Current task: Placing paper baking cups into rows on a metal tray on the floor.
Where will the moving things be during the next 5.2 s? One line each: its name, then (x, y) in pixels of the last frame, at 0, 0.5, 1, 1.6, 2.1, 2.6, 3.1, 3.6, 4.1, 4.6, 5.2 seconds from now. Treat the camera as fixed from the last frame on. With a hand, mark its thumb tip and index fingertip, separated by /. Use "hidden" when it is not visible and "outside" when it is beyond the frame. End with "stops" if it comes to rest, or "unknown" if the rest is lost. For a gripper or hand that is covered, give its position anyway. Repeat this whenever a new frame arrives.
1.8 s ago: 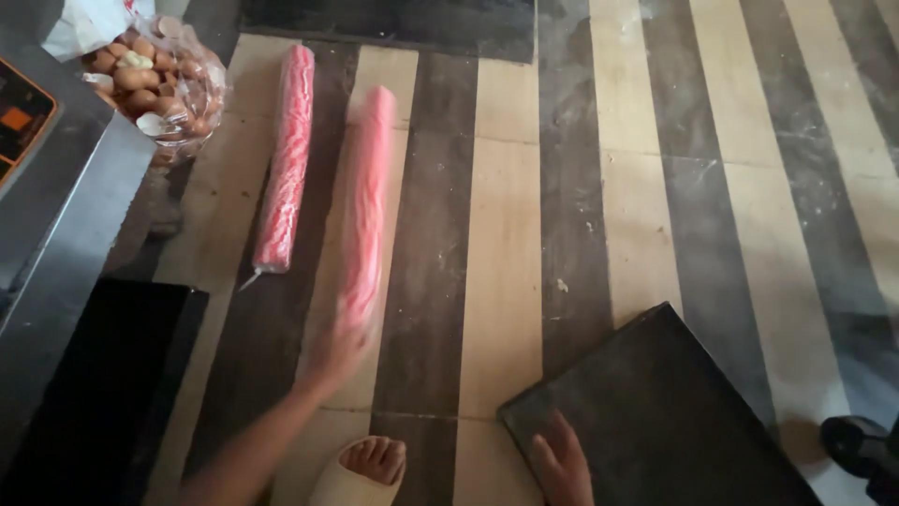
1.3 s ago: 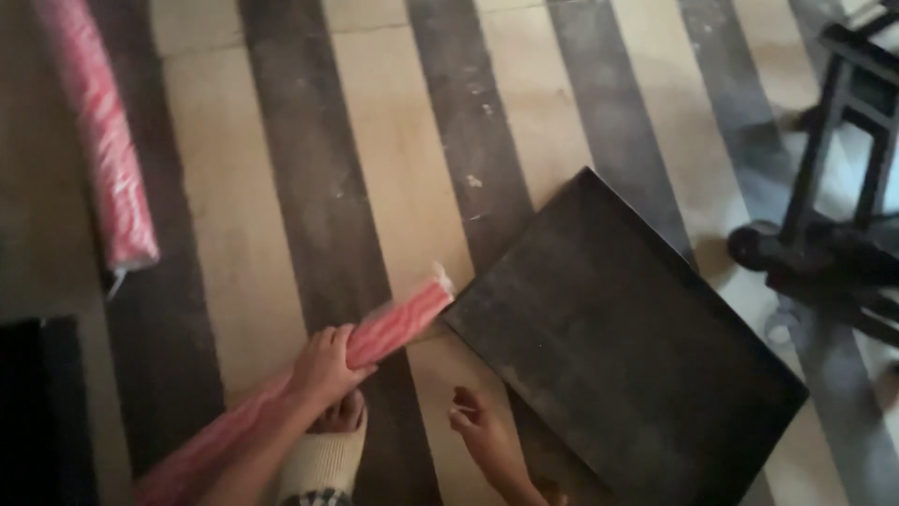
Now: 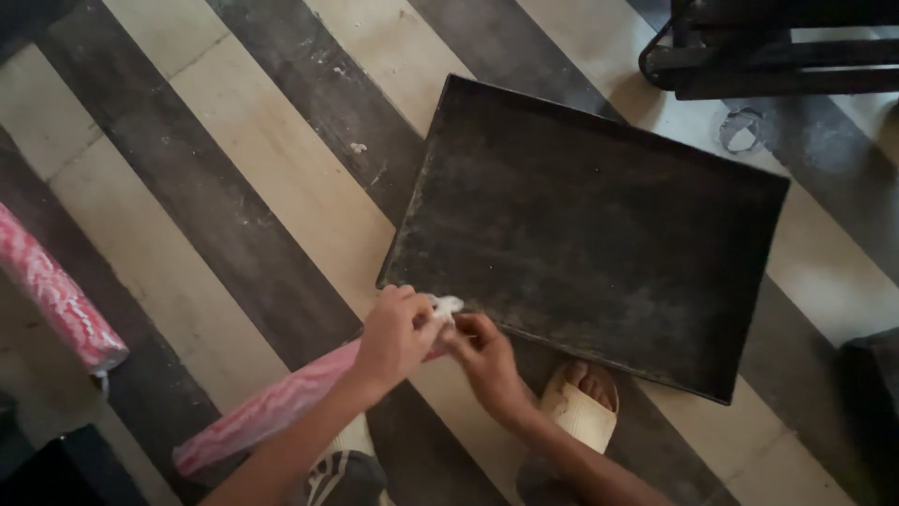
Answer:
plastic sleeve of red baking cups: (309, 387) (315, 386) (338, 380) (346, 389) (330, 421) (308, 421) (278, 418) (282, 409) (202, 398) (189, 366) (189, 366)
stack of red striped baking cups: hidden hidden hidden hidden hidden hidden hidden (406, 341) (412, 322) (377, 388) (355, 379)
left hand: (441, 319)/(430, 319) (428, 327)/(423, 321) (441, 329)/(439, 312) (441, 360)/(423, 284) (435, 352)/(427, 314) (403, 312)/(405, 328) (410, 303)/(405, 316) (365, 399)/(360, 327) (297, 338)/(259, 294) (395, 327)/(414, 339) (385, 332)/(394, 344)
right hand: (450, 331)/(449, 330) (445, 346)/(443, 352) (463, 330)/(474, 329) (440, 350)/(425, 348) (445, 337)/(450, 335) (405, 365)/(441, 304) (402, 386)/(426, 336) (435, 327)/(447, 309) (455, 308)/(444, 304) (423, 337)/(416, 338) (429, 291)/(428, 291)

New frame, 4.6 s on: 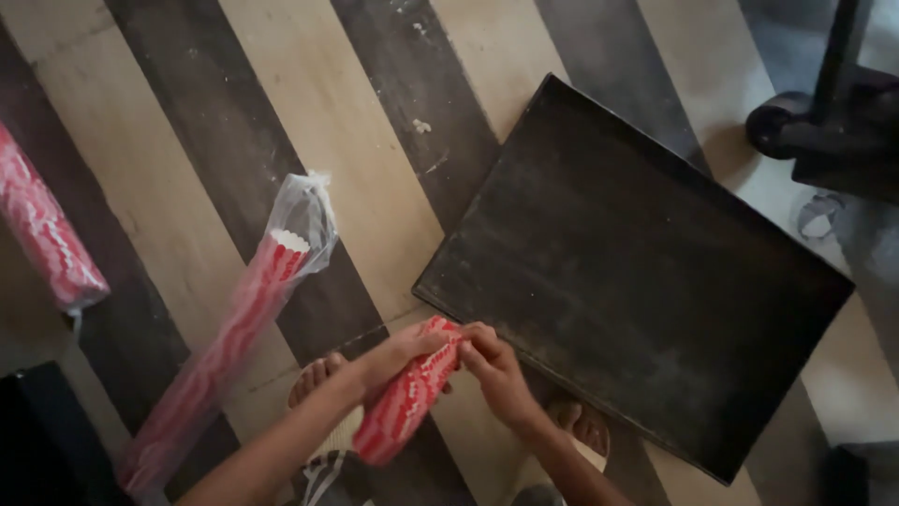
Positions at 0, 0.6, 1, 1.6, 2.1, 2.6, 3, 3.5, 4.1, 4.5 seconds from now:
stack of red striped baking cups: (410, 391) (384, 371) (376, 362) (390, 357) (399, 352) (410, 340) (418, 338) (431, 326) (445, 309) (445, 303)
red paper baking cup: hidden (446, 273) (422, 252) stops
red paper baking cup: hidden hidden hidden hidden hidden hidden (523, 201) (492, 227) (469, 234) (469, 234)
left hand: (446, 335)/(458, 346) (427, 329)/(431, 340) (411, 309)/(419, 321) (416, 287)/(426, 322) (433, 293)/(441, 314) (437, 271)/(448, 300) (450, 265)/(462, 297) (458, 249)/(476, 280) (479, 248)/(489, 263) (478, 243)/(488, 264)
right hand: (466, 344)/(456, 341) (480, 293)/(478, 292) (448, 303)/(446, 292) (470, 275)/(474, 257) (464, 295)/(460, 295) (473, 274)/(471, 269) (519, 220)/(519, 221) (514, 240)/(509, 243) (505, 251)/(504, 256) (553, 179)/(553, 178)

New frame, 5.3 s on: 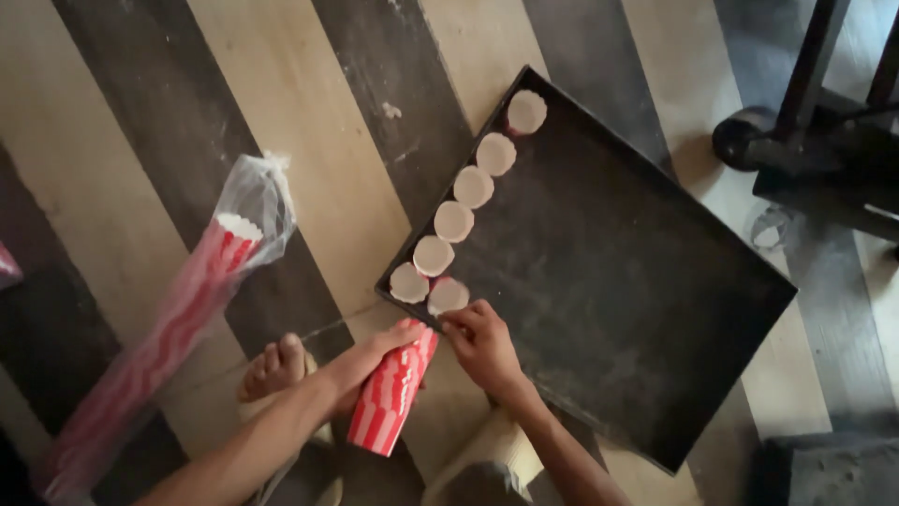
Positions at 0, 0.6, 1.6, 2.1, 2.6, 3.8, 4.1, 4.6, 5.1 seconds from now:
stack of red striped baking cups: (392, 389) (396, 386) (385, 389) (403, 386) (418, 383) (404, 351) (406, 343) (401, 348) (395, 397)
red paper baking cup: hidden (496, 280) (467, 292) stops
red paper baking cup: hidden hidden hidden hidden hidden (494, 282) (520, 210) (514, 179) (514, 179)
red paper baking cup: hidden hidden hidden hidden hidden hidden hidden (549, 185) (541, 148)
left hand: (414, 326)/(425, 351) (429, 343)/(429, 362) (425, 336)/(425, 359) unknown
right hand: (446, 329)/(445, 322) (496, 300)/(495, 298) (520, 317)/(524, 282) (433, 366)/(430, 353) (451, 391)/(451, 379) (519, 294)/(512, 300) (527, 239)/(531, 222) (560, 205)/(565, 201) (445, 390)/(443, 381)

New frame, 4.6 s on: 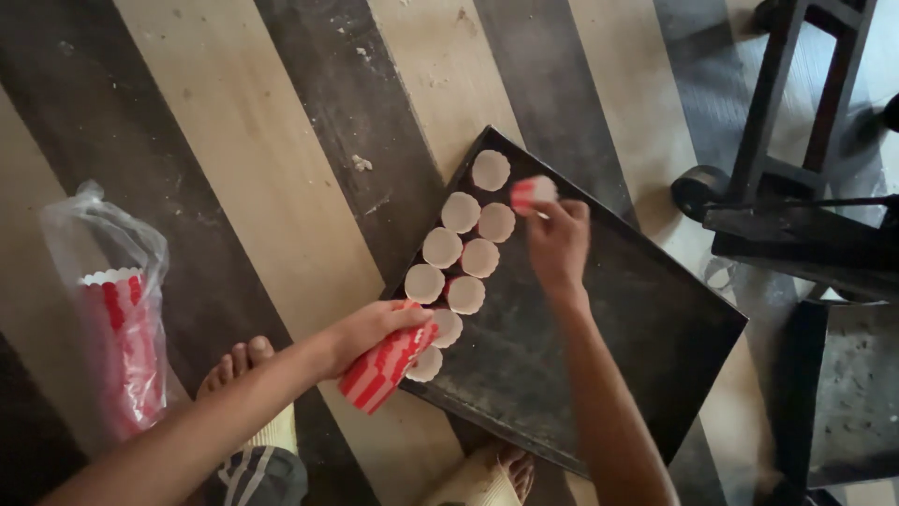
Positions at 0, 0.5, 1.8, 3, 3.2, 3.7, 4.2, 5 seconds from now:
stack of red striped baking cups: (389, 358) (383, 407) (381, 414) (396, 391) (402, 386) (404, 382) (399, 363) (411, 349)
red paper baking cup: (532, 195) (509, 172) stops
red paper baking cup: hidden hidden (509, 363) (457, 334) stops
red paper baking cup: hidden hidden hidden hidden (451, 342) (489, 289) stops
left hand: (426, 315)/(429, 330) (421, 362)/(426, 375) (424, 385)/(433, 391) (436, 357)/(439, 369) (438, 360)/(439, 371) (437, 344)/(441, 358) (426, 327)/(429, 339) (438, 317)/(443, 323)
right hand: (539, 211)/(544, 207) (432, 396)/(429, 387) (480, 392)/(473, 393) (457, 368)/(450, 366) (474, 352)/(470, 358) (472, 340)/(466, 331) (492, 281)/(495, 274) (486, 292)/(486, 293)

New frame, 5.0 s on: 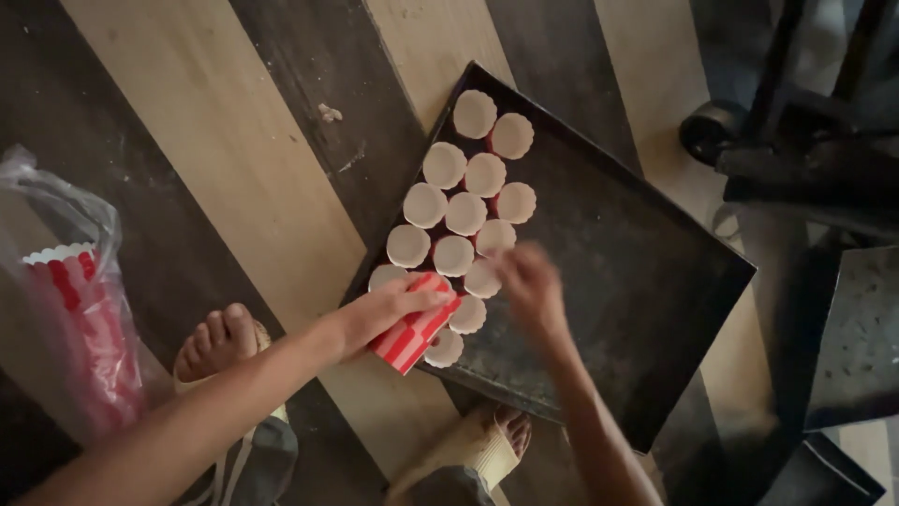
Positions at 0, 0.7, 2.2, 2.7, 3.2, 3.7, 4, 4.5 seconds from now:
stack of red striped baking cups: (414, 326) (421, 338) (438, 365) (445, 355) (444, 340) (457, 343) (445, 329) (455, 316)
red paper baking cup: hidden hidden hidden hidden hidden hidden (583, 234) (543, 203)
left hand: (443, 293)/(449, 298) (452, 303)/(448, 317) (474, 348)/(470, 351) (476, 338)/(471, 328) (470, 317)/(467, 312) (485, 330)/(479, 331) (476, 313)/(470, 326) (481, 310)/(479, 313)
right hand: (495, 262)/(496, 263) (527, 230)/(530, 227) (492, 355)/(486, 356) (487, 356)/(482, 355) (526, 282)/(528, 275) (491, 339)/(489, 341) (577, 256)/(579, 256) (559, 267)/(554, 263)

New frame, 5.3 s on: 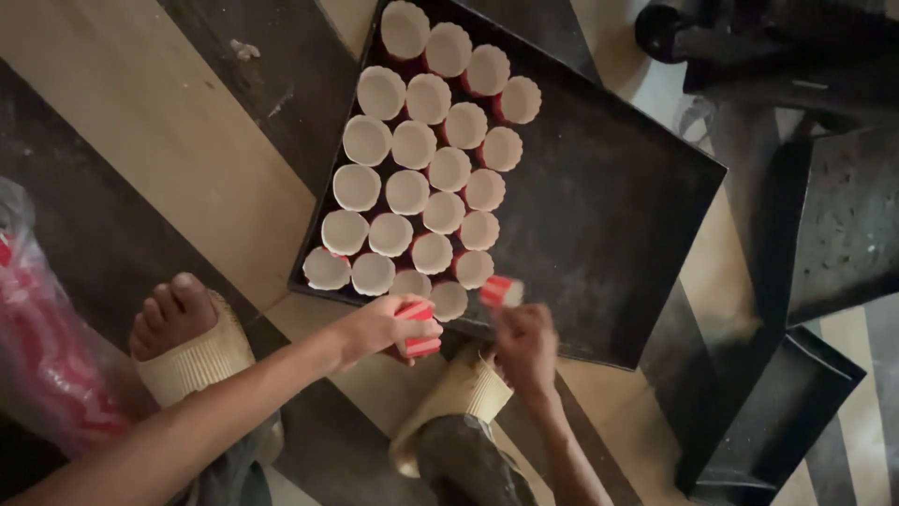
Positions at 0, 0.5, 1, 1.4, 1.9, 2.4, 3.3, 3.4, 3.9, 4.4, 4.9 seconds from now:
plastic sleeve of red baking cups: (39, 337) (39, 337) (39, 337) (39, 337) (39, 337) (58, 344) (89, 313) (78, 308) (94, 340) (20, 324) (42, 303)
stack of red striped baking cups: hidden hidden hidden hidden hidden hidden hidden hidden (190, 284) (303, 298) (375, 345)
red paper baking cup: (500, 292) (500, 278) (501, 265) stops
red paper baking cup: hidden (477, 318) (485, 303) (491, 310) (485, 287) (481, 304) (481, 304) (481, 304) (481, 304) (481, 304) hidden
left hand: (437, 327)/(434, 310) (457, 333)/(455, 319) (424, 329)/(426, 323) (376, 340)/(380, 324) outside (77, 264)/(85, 259) (78, 218)/(93, 248) (79, 231)/(103, 257) (138, 252)/(159, 273) (107, 248)/(67, 200) (428, 318)/(424, 308)
right hand: (497, 315)/(498, 315) (481, 351)/(478, 348) (501, 321)/(507, 299) (506, 310)/(510, 289) (490, 276)/(497, 268) (228, 320)/(193, 292) (227, 338)/(217, 327) (217, 329)/(226, 291) (213, 302)/(214, 289) (368, 277)/(349, 271) (462, 315)/(462, 322)

